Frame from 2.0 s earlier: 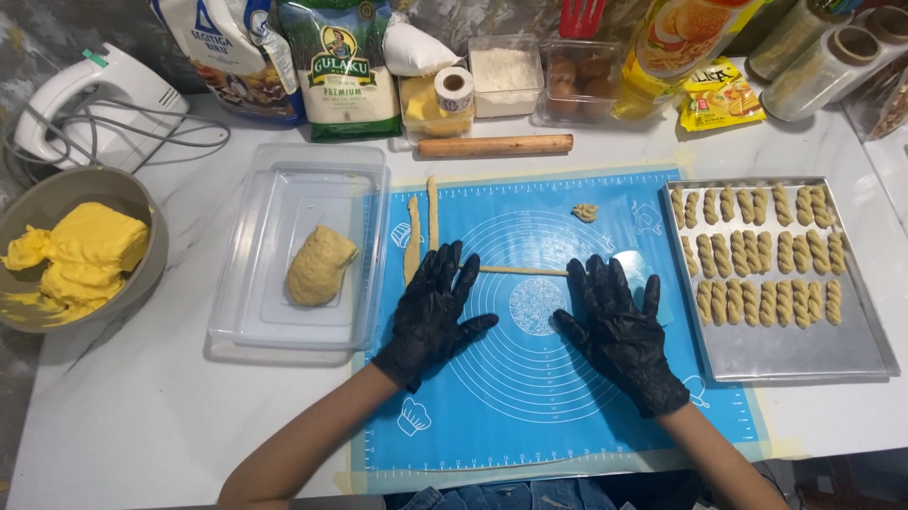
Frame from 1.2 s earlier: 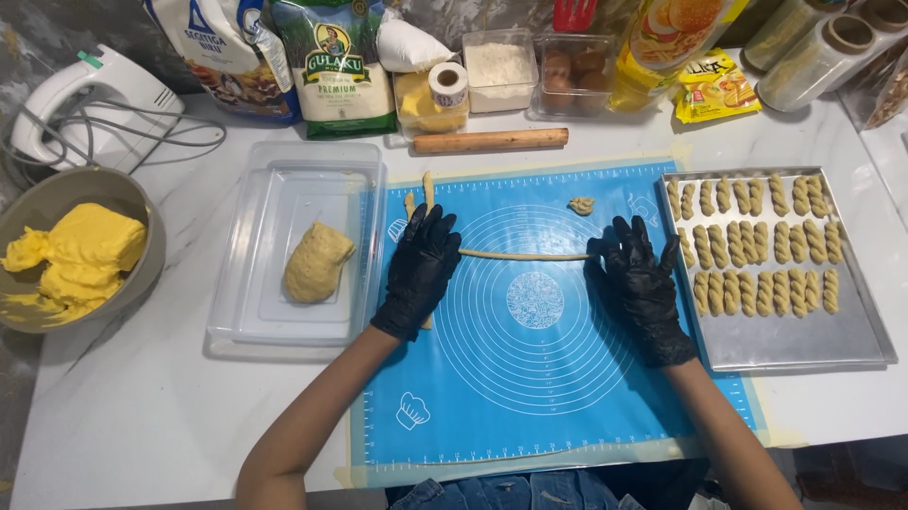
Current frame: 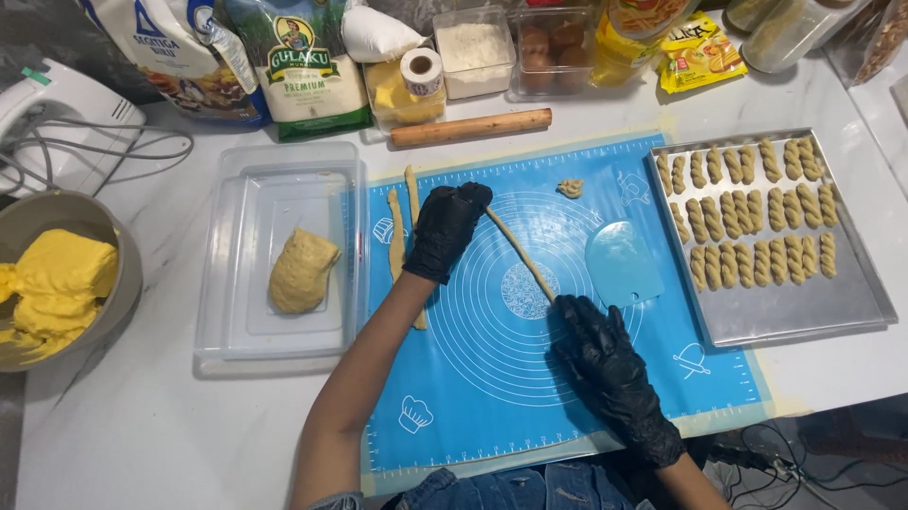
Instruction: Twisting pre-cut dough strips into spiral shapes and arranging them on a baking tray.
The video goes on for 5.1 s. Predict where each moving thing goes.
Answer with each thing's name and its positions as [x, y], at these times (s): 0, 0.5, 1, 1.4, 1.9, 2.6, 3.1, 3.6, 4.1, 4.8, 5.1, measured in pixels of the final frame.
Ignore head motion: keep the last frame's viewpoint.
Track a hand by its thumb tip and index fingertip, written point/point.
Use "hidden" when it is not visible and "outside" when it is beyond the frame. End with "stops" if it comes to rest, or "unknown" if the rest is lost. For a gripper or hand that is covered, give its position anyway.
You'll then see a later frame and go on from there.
thin rolled dough strip: [522, 255] [513, 257] [505, 261] [508, 265] [538, 261] [537, 262] [533, 265] [521, 268] [513, 265] [514, 254] [557, 249]
left hand: [475, 208]/[488, 201] [477, 208]/[488, 198] [476, 209]/[488, 199] [476, 206]/[486, 198] [485, 206]/[495, 199] [484, 210]/[497, 198] [488, 210]/[497, 202] [485, 210]/[497, 199] [490, 208]/[496, 203] [516, 214]/[517, 207] [556, 250]/[567, 227]
right hand: [554, 358]/[556, 310] [550, 355]/[542, 321] [532, 352]/[522, 321] [523, 333]/[527, 323] [583, 320]/[589, 312] [583, 323]/[584, 296] [574, 328]/[575, 295] [561, 336]/[545, 306] [530, 338]/[511, 319] [548, 277]/[538, 259] [575, 242]/[585, 224]

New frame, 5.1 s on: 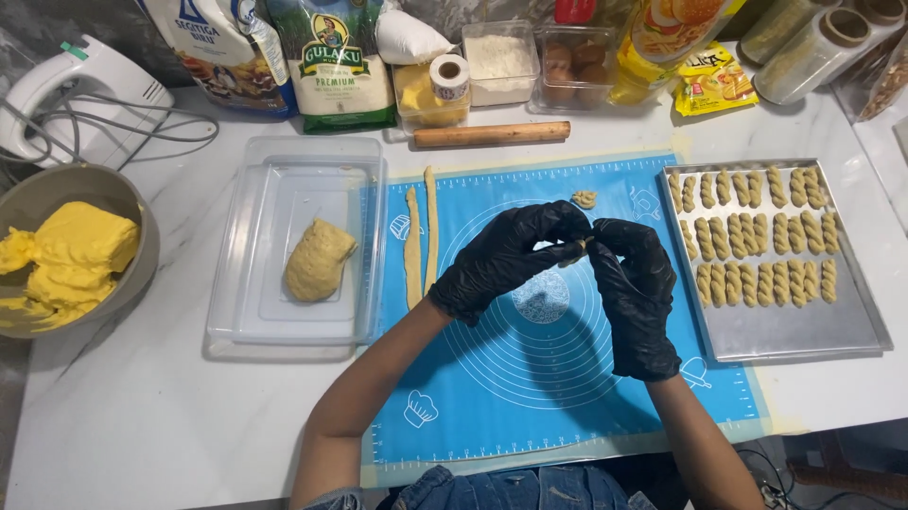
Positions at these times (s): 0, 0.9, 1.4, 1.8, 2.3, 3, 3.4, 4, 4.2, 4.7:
thin rolled dough strip: [576, 252] [571, 247] [566, 245] [557, 245] [562, 248] [553, 249] [560, 243] [547, 256] stops
left hand: [577, 252]/[588, 231] [549, 241]/[556, 220] [548, 247]/[560, 201] [533, 248]/[545, 226] [537, 245]/[549, 234] [533, 249]/[544, 236] [533, 240]/[542, 227] [523, 259]/[524, 251] [523, 259]/[525, 249] [530, 273]/[547, 257]
right hand: [593, 247]/[604, 230] [576, 264]/[566, 244] [580, 263]/[573, 236] [577, 258]/[571, 241] [581, 260]/[578, 245] [583, 260]/[581, 244] [580, 259]/[580, 237] [574, 268]/[575, 252] stops

